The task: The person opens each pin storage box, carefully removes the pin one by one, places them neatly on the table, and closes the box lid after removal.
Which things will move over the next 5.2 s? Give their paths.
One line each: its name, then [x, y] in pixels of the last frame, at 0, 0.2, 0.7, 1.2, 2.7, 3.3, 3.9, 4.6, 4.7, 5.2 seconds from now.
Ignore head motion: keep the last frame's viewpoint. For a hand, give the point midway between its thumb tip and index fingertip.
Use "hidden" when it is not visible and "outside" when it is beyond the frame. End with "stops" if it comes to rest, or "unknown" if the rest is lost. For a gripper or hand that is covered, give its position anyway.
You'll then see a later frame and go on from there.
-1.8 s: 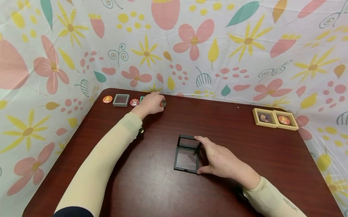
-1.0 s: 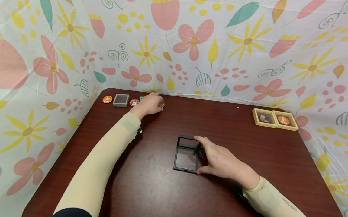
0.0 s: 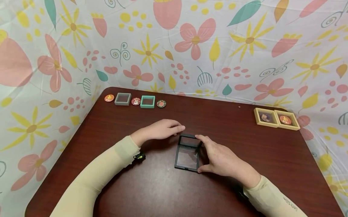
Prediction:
left hand: [189, 130] [190, 131] [187, 138] [189, 148] [187, 159] stops
right hand: [203, 152] [203, 152] [202, 153] [200, 156] [199, 158] [208, 148] [257, 122] [268, 114] stops

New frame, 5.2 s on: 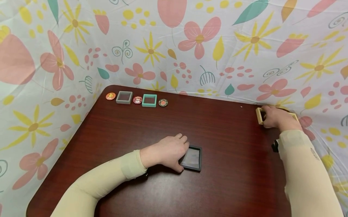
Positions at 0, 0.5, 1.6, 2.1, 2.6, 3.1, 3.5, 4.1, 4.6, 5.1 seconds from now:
black pin storage box: [191, 158] [191, 129] [182, 104] stops
yellow pin storage box: [264, 116] [264, 116] hidden [259, 115] [224, 120] [197, 137] [191, 150] [191, 153] stops
round blue and orange pin: hidden hidden hidden [259, 116] [224, 121] [198, 139] [192, 151] stops
left hand: [189, 159] [190, 130] [182, 104] [183, 105] [182, 104] [182, 104] [182, 105] [183, 103] [184, 104] [183, 124]

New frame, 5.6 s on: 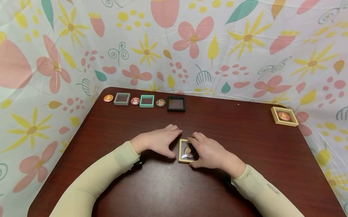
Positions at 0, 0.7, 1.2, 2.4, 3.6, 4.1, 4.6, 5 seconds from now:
left hand: [185, 143] [189, 151] [188, 154] [188, 154] [191, 149] [192, 146] stops
right hand: [194, 152] [195, 152] [197, 152] [197, 153] [198, 137] [199, 131] [200, 129] [202, 142]

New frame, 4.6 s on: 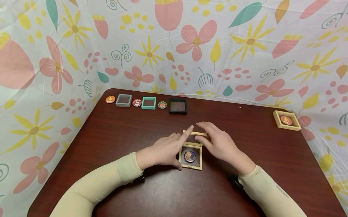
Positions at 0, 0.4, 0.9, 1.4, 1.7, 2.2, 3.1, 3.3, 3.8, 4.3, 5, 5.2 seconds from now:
round blue and orange pin: [190, 156] [190, 156] [190, 156] [190, 156] [190, 156] [192, 157] [192, 158] [193, 158] [193, 158] [177, 146] [129, 117] [120, 114]
left hand: [194, 149] [193, 149] [193, 149] [194, 145] [195, 138] [197, 157] [197, 159] [197, 159] [197, 160] [184, 147] [138, 119] [128, 116]
right hand: [202, 132] [203, 145] [205, 152] stops

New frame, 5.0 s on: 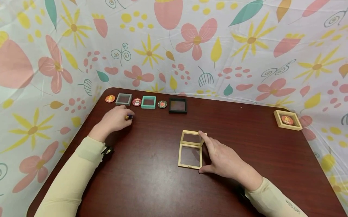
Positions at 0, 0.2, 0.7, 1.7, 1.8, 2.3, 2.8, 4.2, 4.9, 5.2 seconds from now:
round blue and orange pin: [129, 117] [119, 114] [106, 113] hidden hidden [103, 115] stops
left hand: [138, 118] [128, 115] [113, 113] [117, 112] [122, 111] [160, 122] [189, 126] [195, 144] [193, 154] [192, 156]

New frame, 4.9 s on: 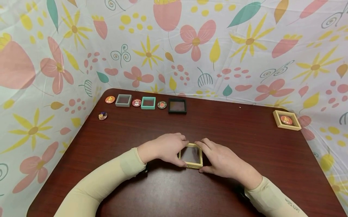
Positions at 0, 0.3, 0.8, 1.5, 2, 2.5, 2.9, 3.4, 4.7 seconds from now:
yellow pin storage box: [191, 155] [191, 155] [191, 156] [191, 156] [192, 156] [192, 156] [192, 156] [192, 156] [139, 125]
left hand: [192, 154] [191, 156] [192, 158] [192, 158] [192, 159] [192, 159] [192, 159] [192, 158] [141, 126]
right hand: [203, 157] [202, 158] [202, 155] [202, 156] [227, 131] [283, 119] [293, 121] stops

